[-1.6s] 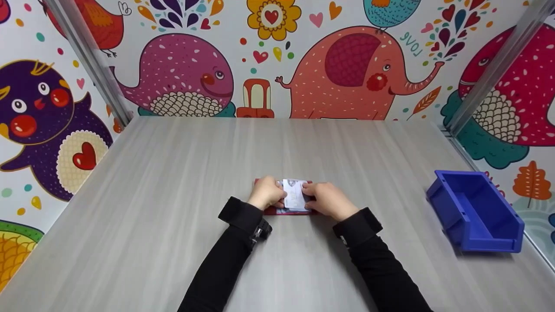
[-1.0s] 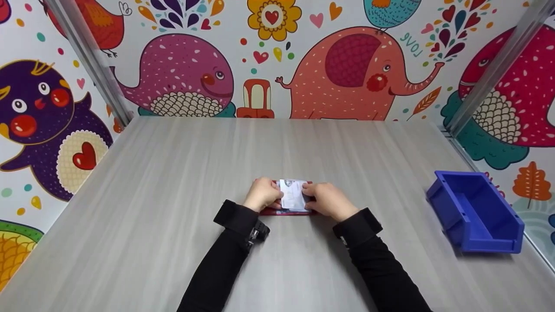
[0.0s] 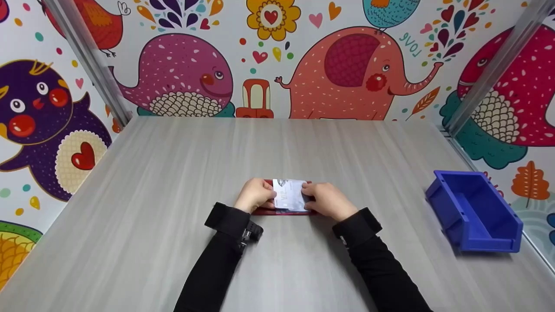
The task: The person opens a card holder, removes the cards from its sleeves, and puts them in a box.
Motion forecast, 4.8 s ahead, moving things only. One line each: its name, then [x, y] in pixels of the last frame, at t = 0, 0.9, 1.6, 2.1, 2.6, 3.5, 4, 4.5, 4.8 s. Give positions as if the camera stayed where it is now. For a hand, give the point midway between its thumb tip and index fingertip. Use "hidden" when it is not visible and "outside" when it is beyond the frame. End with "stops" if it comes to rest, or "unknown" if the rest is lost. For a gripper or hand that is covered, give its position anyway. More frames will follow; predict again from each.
white VIP card: [284, 193] [275, 188] [281, 182] [288, 181] [291, 180] [299, 185] stops
left hand: [274, 199] [266, 193] [271, 188] [277, 185] [282, 186] [289, 190] stops
right hand: [307, 208] [309, 208] [308, 208] [311, 187] [313, 179] [307, 187] stops

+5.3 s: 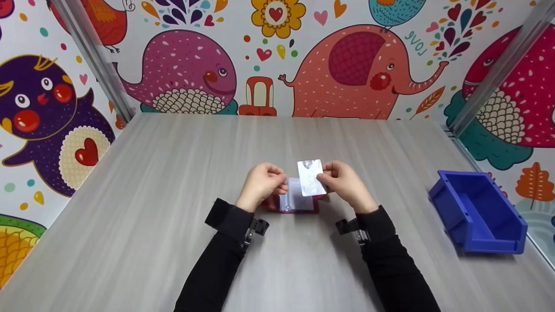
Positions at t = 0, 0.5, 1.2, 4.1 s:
white VIP card: [311, 178] [323, 175] [360, 172] [485, 198]
left hand: [284, 180] [259, 179] [261, 191] [261, 191]
right hand: [319, 179] [331, 177] [368, 173] [500, 199]

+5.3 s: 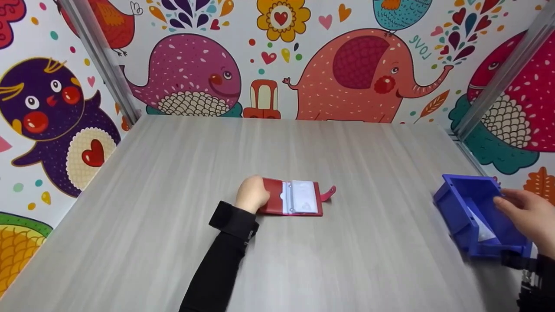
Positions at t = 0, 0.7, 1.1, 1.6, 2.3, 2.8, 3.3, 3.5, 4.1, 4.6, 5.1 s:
right hand: [501, 199] [453, 188] [423, 187] [384, 187] [347, 195] [325, 200] [311, 198] [310, 197] [311, 202] stops

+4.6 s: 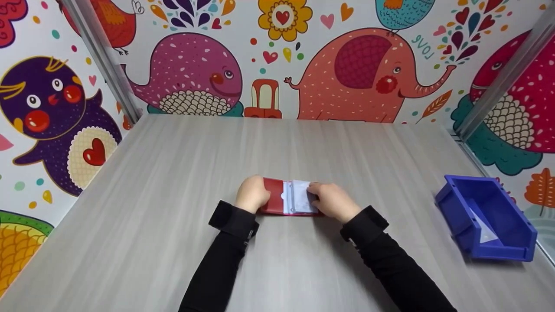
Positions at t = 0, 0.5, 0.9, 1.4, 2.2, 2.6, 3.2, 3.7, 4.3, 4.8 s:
left hand: [265, 193] [265, 193] [265, 193] [265, 193] [263, 189] [269, 188] [281, 200] [290, 207] [293, 206] [294, 202]

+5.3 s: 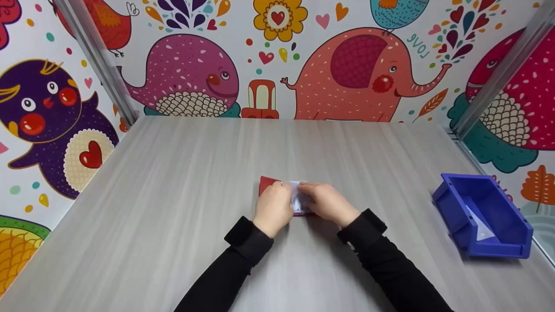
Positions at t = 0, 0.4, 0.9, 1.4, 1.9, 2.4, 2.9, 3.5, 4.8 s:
left hand: [287, 201] [285, 200] [272, 198] [266, 199] [265, 200] [264, 200] [264, 203] [264, 202] [281, 194]

